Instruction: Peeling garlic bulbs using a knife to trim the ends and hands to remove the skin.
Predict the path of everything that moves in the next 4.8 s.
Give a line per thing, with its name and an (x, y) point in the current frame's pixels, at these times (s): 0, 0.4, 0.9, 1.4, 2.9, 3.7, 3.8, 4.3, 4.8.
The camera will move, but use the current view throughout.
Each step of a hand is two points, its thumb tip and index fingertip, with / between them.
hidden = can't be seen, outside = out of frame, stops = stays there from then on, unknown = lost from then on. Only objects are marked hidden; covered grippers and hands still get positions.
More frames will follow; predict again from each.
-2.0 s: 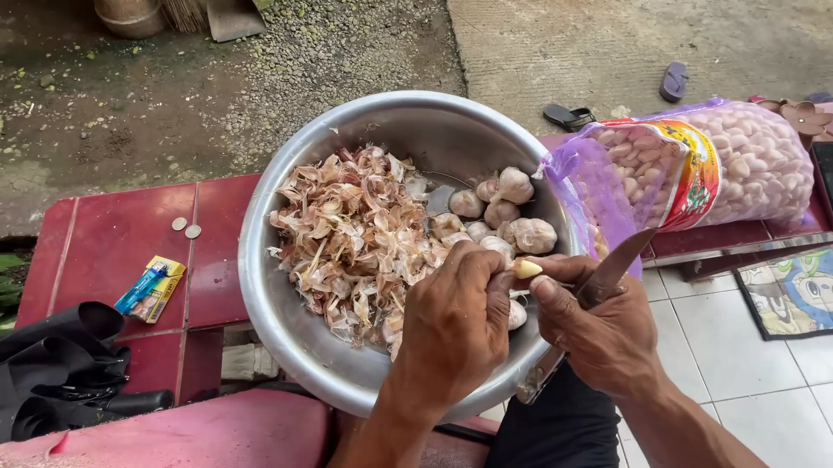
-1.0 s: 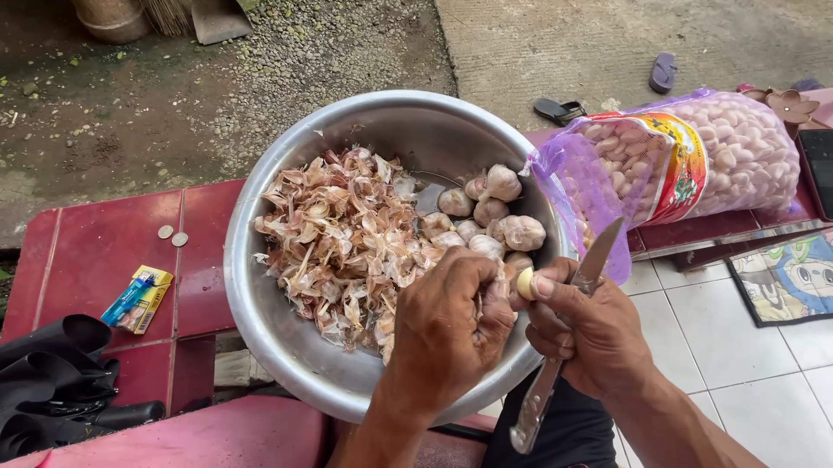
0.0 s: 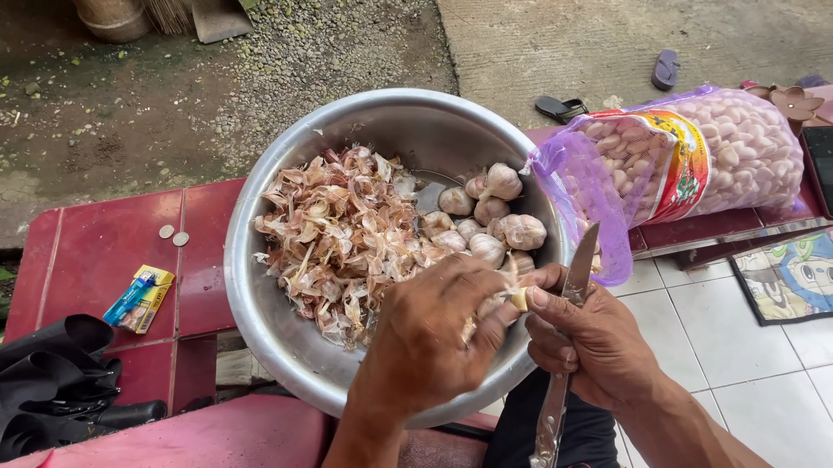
small steel knife: (565, 338) (562, 338) (574, 331) (580, 322) (581, 332) stops
garlic clove: (522, 299) (517, 308) (523, 307) (520, 294) (527, 302) (524, 301) (523, 302) (518, 318) (527, 305)
left hand: (512, 304)/(507, 284) (517, 314)/(516, 306) (495, 291)/(492, 291) (501, 288)/(501, 291) (515, 302)/(512, 307) (502, 314)/(496, 324) (502, 316)/(493, 326) (486, 323)/(489, 322) (509, 318)/(498, 337)
right hand: (534, 295)/(526, 287) (529, 308)/(528, 292) (537, 313)/(531, 294) (520, 315)/(531, 292) (541, 306)/(546, 297) (538, 306)/(554, 301) (535, 306)/(543, 301) (535, 319)/(527, 300) (540, 307)/(537, 296)

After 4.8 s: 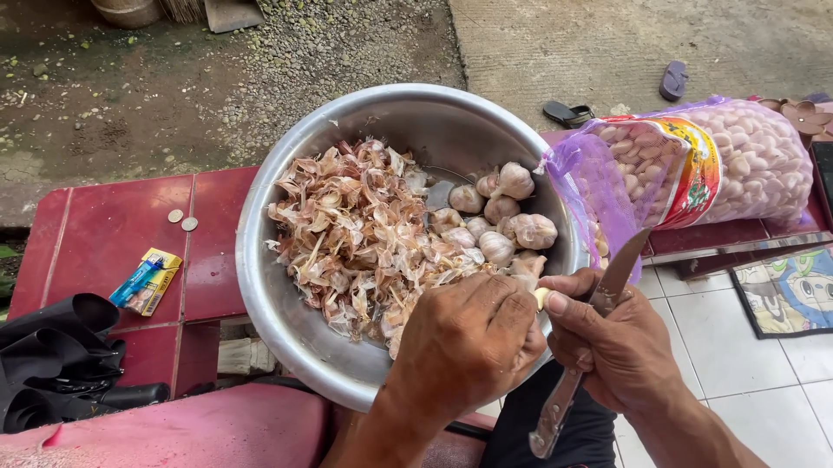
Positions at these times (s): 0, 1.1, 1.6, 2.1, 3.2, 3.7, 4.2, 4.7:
small steel knife: (590, 334) (627, 324) (638, 237) (509, 292) (537, 290) (541, 280) (529, 283) (536, 290)
garlic clove: (541, 298) (567, 309) hidden hidden hidden hidden hidden hidden
partial garlic bulb: hidden hidden hidden (403, 270) (460, 260) (466, 253) (473, 266) (490, 272)
left hand: (526, 309)/(514, 326) (486, 284)/(488, 276) (395, 245)/(399, 231) (453, 277)/(436, 257) (470, 285)/(470, 242) (462, 280)/(472, 221) (485, 272)/(489, 252) (502, 271)/(495, 273)
right hand: (552, 302)/(549, 291) (580, 312)/(567, 297) (600, 208)/(595, 194) (449, 299)/(449, 293) (476, 282)/(461, 242) (484, 268)/(475, 245) (474, 275)/(468, 255) (488, 275)/(485, 273)

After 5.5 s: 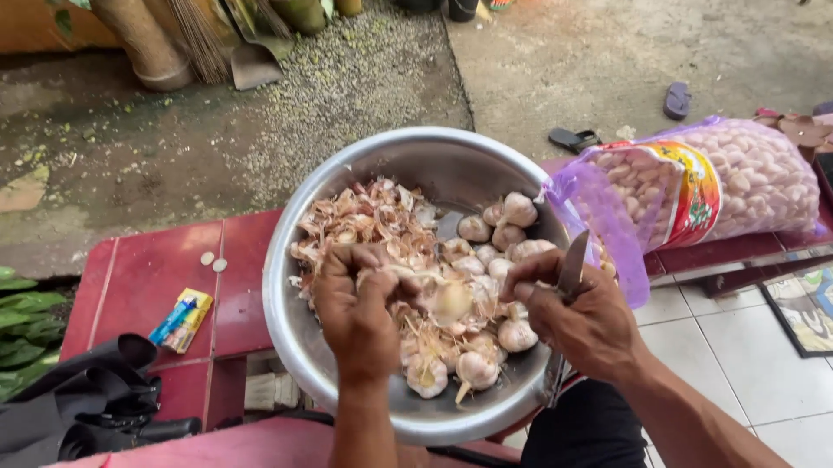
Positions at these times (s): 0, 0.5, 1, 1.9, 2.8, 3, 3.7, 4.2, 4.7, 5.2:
small steel knife: (564, 309) (509, 345) (564, 317) (527, 305) (553, 322) (545, 319) (567, 337) (575, 349) (559, 338) (561, 339)
partial garlic bulb: (449, 299) (474, 301) (498, 303) (485, 282) (510, 308) (509, 306) (507, 310) (511, 325) (521, 326) (534, 326)
left hand: (387, 275)/(381, 270) (441, 282)/(434, 277) (449, 274)/(482, 273) (497, 291)/(500, 263) (524, 320)/(526, 285) (524, 317)/(523, 282) (516, 319)/(522, 286) (517, 338)/(526, 305) (537, 342)/(548, 304) (549, 341)/(555, 308)
right hand: (516, 289)/(511, 284) (444, 338)/(450, 340) (517, 319)/(487, 282) (544, 321)/(507, 259) (548, 336)/(522, 304) (545, 335)/(520, 294) (551, 351)/(519, 304) (566, 362)/(518, 315) (555, 354)/(529, 322) (555, 352)/(547, 315)

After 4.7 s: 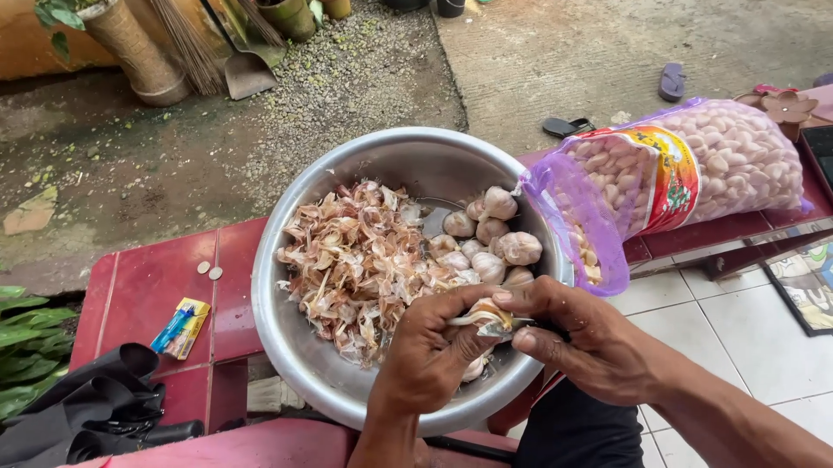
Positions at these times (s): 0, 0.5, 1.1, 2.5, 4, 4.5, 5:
small steel knife: (527, 325) (528, 326) hidden (502, 300) (523, 313) (527, 313) (532, 315)
partial garlic bulb: (487, 315) (493, 313) (499, 312) (426, 265) hidden hidden hidden
garlic clove: hidden hidden hidden hidden (482, 280) (477, 296) (480, 288)
left hand: (501, 329)/(513, 292) (505, 326)/(515, 296) (508, 323)/(522, 300) (419, 264)/(427, 245) (454, 300)/(460, 280) (451, 300)/(449, 300) (454, 312)/(459, 300)
right hand: (522, 340)/(499, 311) (523, 338)/(515, 303) (541, 331)/(511, 299) (447, 258)/(459, 308) (487, 286)/(485, 277) (493, 300)/(479, 280) (496, 295)/(500, 280)

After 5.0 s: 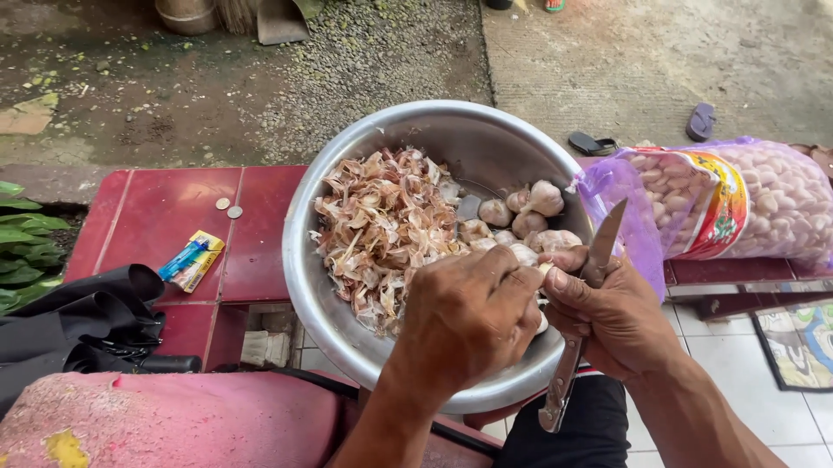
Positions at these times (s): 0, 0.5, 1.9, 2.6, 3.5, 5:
small steel knife: (583, 309) (581, 312) (595, 314) (610, 306) (614, 308) (617, 306)
garlic clove: (544, 270) (540, 281) hidden (551, 277) (552, 286) (551, 287)
left hand: (526, 288)/(535, 276) (521, 295)/(516, 301) (526, 291)/(517, 300) (534, 287)/(541, 284) (541, 282)/(534, 281) (539, 276)/(537, 281)
right hand: (550, 283)/(554, 269) (539, 289)/(542, 278) (547, 305)/(543, 288) (554, 293)/(560, 275) (561, 297)/(564, 282) (549, 309)/(563, 266)

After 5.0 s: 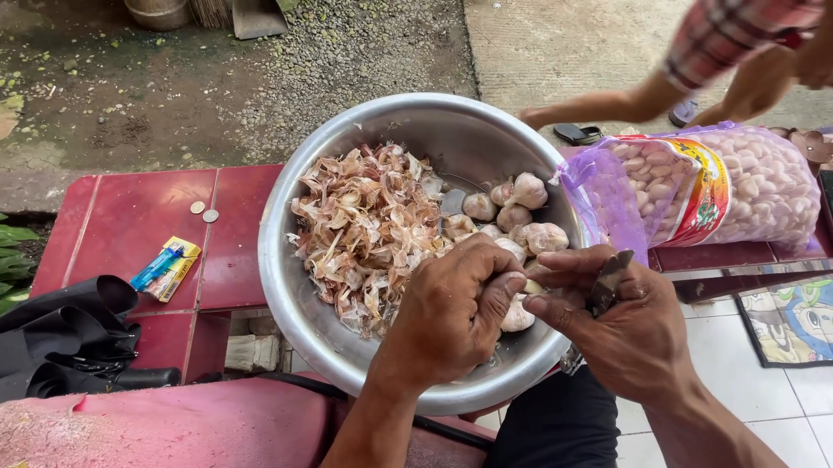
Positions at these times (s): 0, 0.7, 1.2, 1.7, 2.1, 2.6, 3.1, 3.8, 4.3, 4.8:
small steel knife: (599, 302) (606, 300) (619, 299) (671, 283) (592, 304) (560, 330) (573, 324) (593, 315) (607, 316) (602, 328)
partial garlic bulb: hidden hidden (463, 276) (461, 263) (461, 253) (489, 286) (504, 305) (474, 283) hidden hidden
garlic clove: (531, 286) (540, 278) (571, 260) hidden hidden hidden hidden hidden hidden hidden
left hand: (517, 277)/(515, 281) (527, 273)/(529, 290) (508, 266)/(510, 259) (450, 232)/(461, 239) (481, 268)/(468, 239) (526, 298)/(489, 280) (529, 319)/(510, 293) (486, 295)/(508, 287) (549, 295)/(535, 305) (548, 294)/(540, 293)
right hand: (531, 307)/(544, 262) (550, 288)/(543, 271) (584, 266)/(580, 263) (628, 231)/(629, 215) (530, 294)/(520, 285) (516, 291)/(502, 282) (519, 322)/(514, 296) (545, 317)/(546, 299) (560, 300)/(547, 279) (560, 297)/(543, 271)

